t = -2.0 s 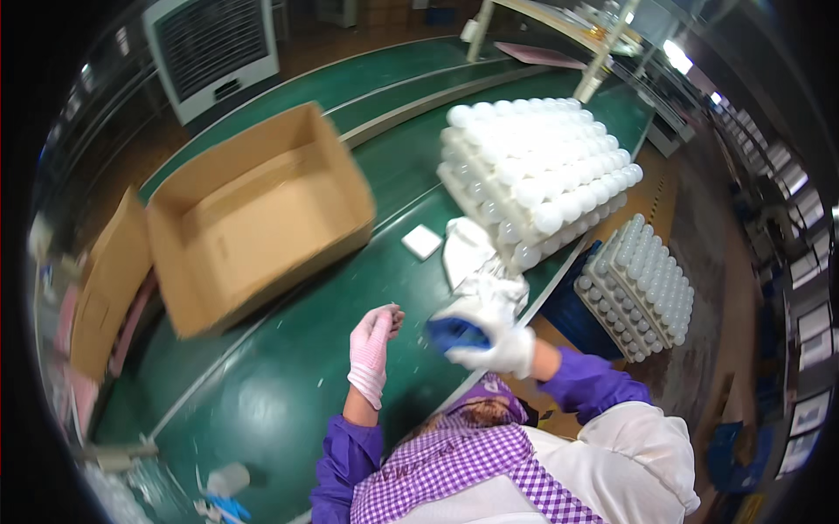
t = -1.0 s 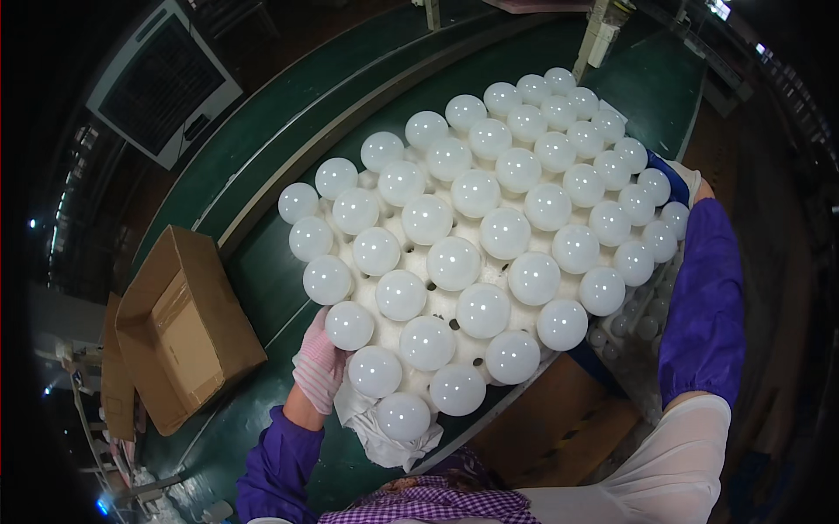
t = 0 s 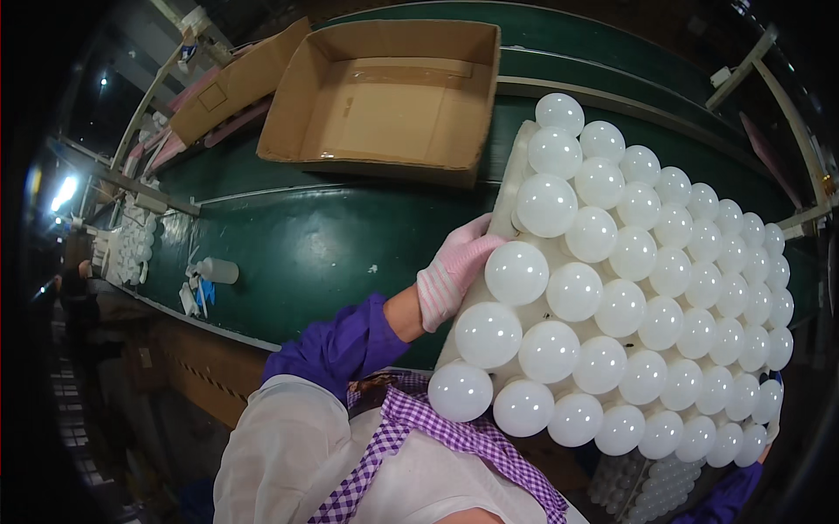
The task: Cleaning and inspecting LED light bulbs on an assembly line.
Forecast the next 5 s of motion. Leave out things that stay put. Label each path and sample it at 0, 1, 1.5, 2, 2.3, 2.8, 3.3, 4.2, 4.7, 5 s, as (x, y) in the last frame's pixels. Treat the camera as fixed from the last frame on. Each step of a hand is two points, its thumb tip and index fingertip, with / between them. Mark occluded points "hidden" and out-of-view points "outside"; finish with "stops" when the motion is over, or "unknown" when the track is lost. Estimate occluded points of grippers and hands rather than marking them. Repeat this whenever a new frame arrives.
white foam bulb tray: (629, 295) (307, 317) (322, 304) stops
white LED bulb: (750, 445) (396, 403) (393, 416) (393, 416) (393, 416) (372, 396) (346, 369) (330, 347) (316, 342) (303, 346)
white LED bulb: (768, 401) (411, 365) stops
white LED bulb: (779, 348) (414, 324) (415, 336) stops
white LED bulb: (781, 308) (417, 284) (422, 295) stops
white LED bulb: (777, 271) (421, 247) (426, 253) stops
white LED bulb: (772, 240) (412, 221) (420, 228) stops
white LED bulb: (751, 231) (377, 225) (384, 228) stops
white LED bulb: (756, 265) (380, 253) stops
left hand: (511, 237)/(521, 221) (214, 326)/(220, 317) (201, 371)/(198, 369) (252, 392)/(257, 385) (246, 416)/(238, 407) (337, 445)/(349, 442) (302, 424)/(292, 405) (299, 391)/(293, 367) (274, 358)/(288, 348) (281, 379)/(262, 361)
right hand: (732, 397)/(731, 382) (334, 371)/(340, 354) (272, 416)/(268, 405) (224, 433)/(224, 428) (219, 453)/(213, 446) (365, 463)/(366, 454) (320, 424)/(316, 406) (306, 390)/(305, 373) (295, 375)/(291, 358) (289, 375)/(285, 357)

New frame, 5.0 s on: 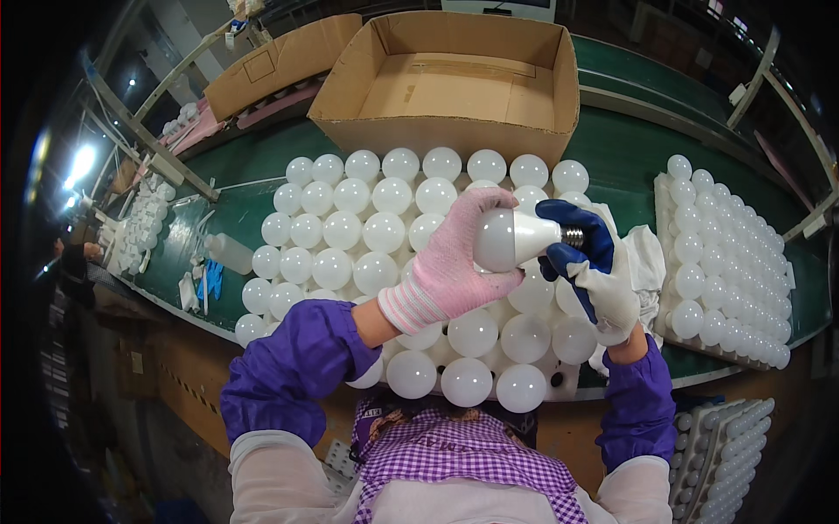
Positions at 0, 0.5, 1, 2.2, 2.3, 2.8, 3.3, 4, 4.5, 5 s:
white LED bulb: (518, 238) (504, 229) (536, 111) hidden hidden hidden hidden hidden hidden hidden
white LED bulb: (574, 341) (574, 341) hidden (512, 238) (510, 236) (554, 95) hidden hidden hidden hidden
white LED bulb: (568, 296) (568, 296) (568, 296) (568, 296) (568, 296) (568, 296) (568, 243) (519, 245) (519, 230) (494, 220)
left hand: (521, 266)/(513, 201) (511, 203)/(498, 177) (566, 340)/(587, 327) (523, 281)/(515, 216) (517, 278)/(511, 207) (586, 257)/(592, 224) (583, 261)/(600, 213) (524, 207)/(533, 240) (522, 191)/(545, 233) (534, 194)/(542, 213)
right hand: (555, 251)/(549, 213) (544, 225)/(531, 200) (589, 132)/(585, 114) (554, 248)/(543, 227) (549, 250)/(542, 226) (585, 112)/(590, 88) (630, 197)/(613, 193) (554, 265)/(564, 209) (599, 236)/(575, 208) (666, 203)/(659, 184)

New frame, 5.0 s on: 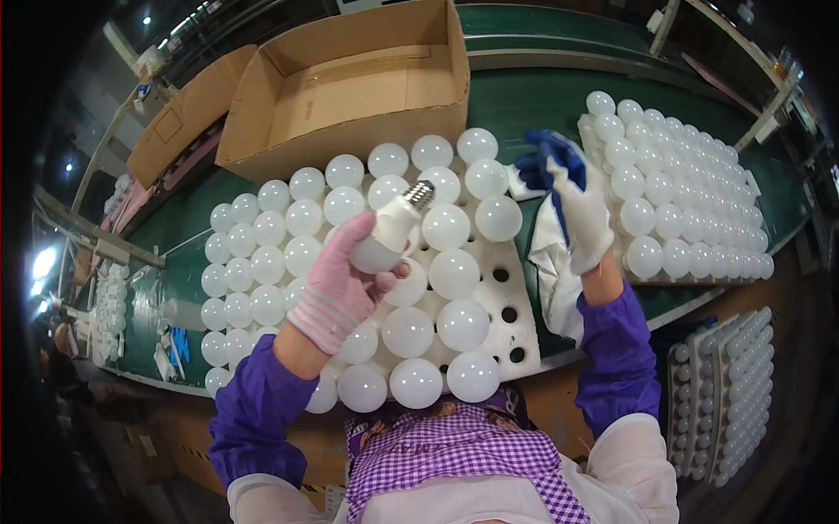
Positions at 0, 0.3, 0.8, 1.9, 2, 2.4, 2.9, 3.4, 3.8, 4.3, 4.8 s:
white LED bulb: (391, 229) (401, 224) (377, 232) (396, 229) (394, 230) (404, 235) (403, 232) (415, 233) (403, 235) (419, 217) (416, 211)
small white sponge: (522, 183) (517, 172) (515, 155) (477, 163) (465, 165) (441, 197) (445, 193) (460, 187) (433, 204) (530, 165) (523, 176)
left hand: (362, 211)/(391, 222) (375, 204)/(404, 216) (331, 212)/(371, 231) (364, 209)/(388, 233) (365, 208)/(388, 234) (379, 204)/(398, 225) (376, 206)/(395, 232) (385, 211)/(407, 235) (379, 204)/(409, 226) (416, 259)/(384, 188) (412, 250)/(385, 187)
right hand: (543, 158)/(531, 138) (527, 185)/(538, 151) (487, 175)/(501, 134) (446, 196)/(428, 160) (443, 198)/(425, 162) (433, 223)/(409, 196) (439, 222)/(413, 191) (457, 211)/(435, 181) (456, 228)/(435, 199) (522, 180)/(523, 142) (512, 180)/(522, 151)

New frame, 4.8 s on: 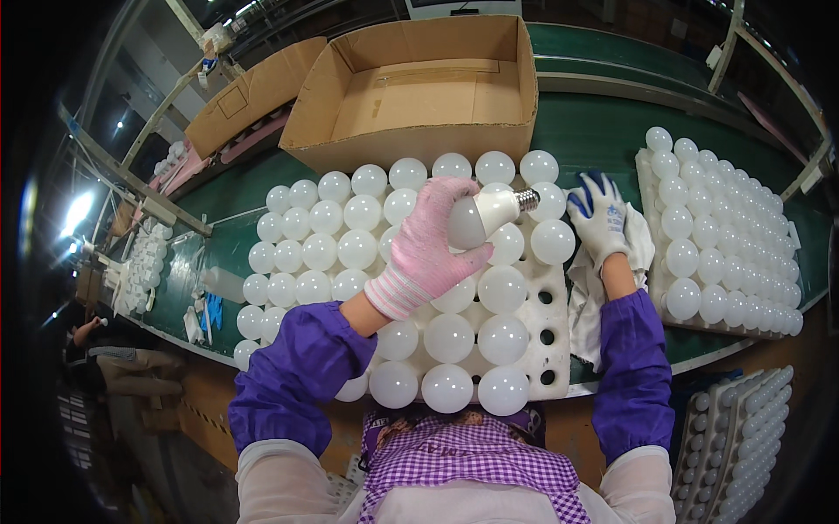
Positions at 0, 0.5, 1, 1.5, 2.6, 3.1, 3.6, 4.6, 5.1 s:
white LED bulb: (552, 241) (552, 241) (546, 251) (537, 268) (467, 237) (488, 237) (483, 173) (475, 113) (475, 113)
white LED bulb: (548, 202) (548, 202) (548, 202) (548, 202) (548, 202) (548, 202) (548, 202) (552, 254) (529, 277)
left hand: (479, 249)/(466, 188) (392, 134)/(376, 109) (446, 405)/(462, 363) (306, 521)/(279, 492) (364, 330)/(359, 265) (418, 312)/(407, 242) (445, 189)/(438, 169) (376, 414)/(365, 390) (312, 392)/(348, 379)
right hand: (570, 200)/(582, 175) (535, 225)/(543, 198) (556, 318)/(558, 286) (332, 418)/(338, 365) (383, 296)/(384, 270) (445, 274)/(445, 249) (534, 235)/(542, 192) (443, 381)/(441, 341) (399, 405)/(393, 362)

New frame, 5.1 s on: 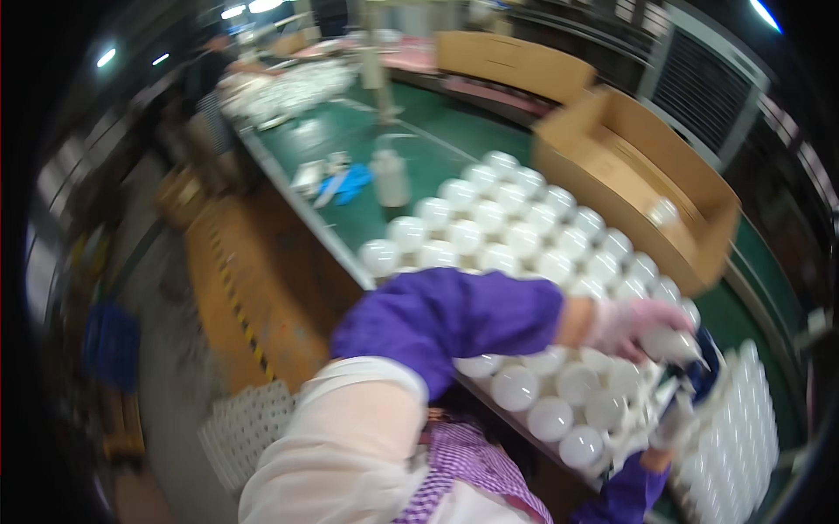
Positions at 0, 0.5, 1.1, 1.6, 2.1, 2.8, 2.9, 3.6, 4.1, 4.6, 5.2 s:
white LED bulb: (671, 346) (682, 300) (677, 309) (697, 201) (671, 200) stops
white LED bulb: (668, 279) (668, 279) (668, 279) (668, 279) (682, 281) (676, 305) (676, 307) (671, 306) (701, 211) (709, 215) (709, 215)
white LED bulb: (665, 292) (665, 292) (665, 292) (665, 292) (665, 292) (665, 292) (665, 292) (665, 292) (665, 292) (690, 268) (705, 316)
left hand: (685, 332)/(679, 336) (697, 323)/(704, 284) (714, 298)/(704, 302) (722, 227)/(727, 205) (720, 296)/(733, 297) (745, 290)/(738, 300) (743, 293)/(736, 301) (724, 313)/(718, 306) (724, 237)/(727, 208) (716, 294)/(720, 272) (731, 337)/(730, 317)
right hand: (691, 369)/(708, 340) (719, 313)/(714, 299) (717, 318)/(718, 306) (727, 327)/(729, 318) (729, 332)/(727, 323) (733, 333)/(733, 320) (734, 333)/(735, 319) (726, 325)/(731, 309) (730, 324)/(734, 314) (724, 328)/(726, 319) (737, 339)/(735, 325)

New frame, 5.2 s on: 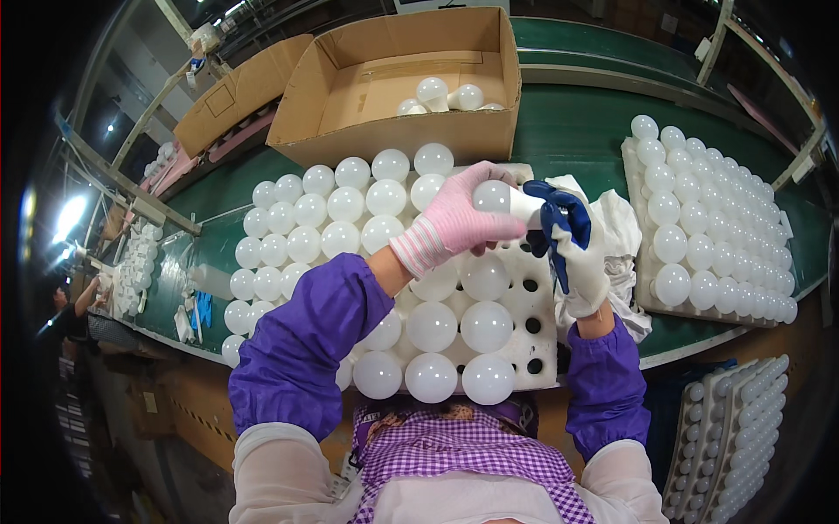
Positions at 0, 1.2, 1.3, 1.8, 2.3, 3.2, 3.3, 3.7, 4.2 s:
white LED bulb: (509, 206) (500, 203) (500, 203) (506, 203) (511, 159) (491, 92) stops
white LED bulb: hidden hidden hidden hidden hidden (510, 183) (518, 197) (528, 203) (533, 197)
left hand: (522, 229)/(516, 194) (491, 179)/(506, 176) (488, 187)/(502, 171) (493, 225)/(506, 172) (509, 184)/(500, 139) (504, 207)/(501, 159) (512, 222)/(515, 169) (527, 234)/(526, 193) (538, 233)/(536, 169)
right hand: (550, 215)/(539, 194) (517, 223)/(531, 192) (517, 225)/(531, 191) (530, 216)/(533, 188) (557, 205)/(556, 170) (558, 197)/(537, 190) (565, 196)/(541, 188) (556, 222)/(556, 194) (564, 212)/(562, 184)

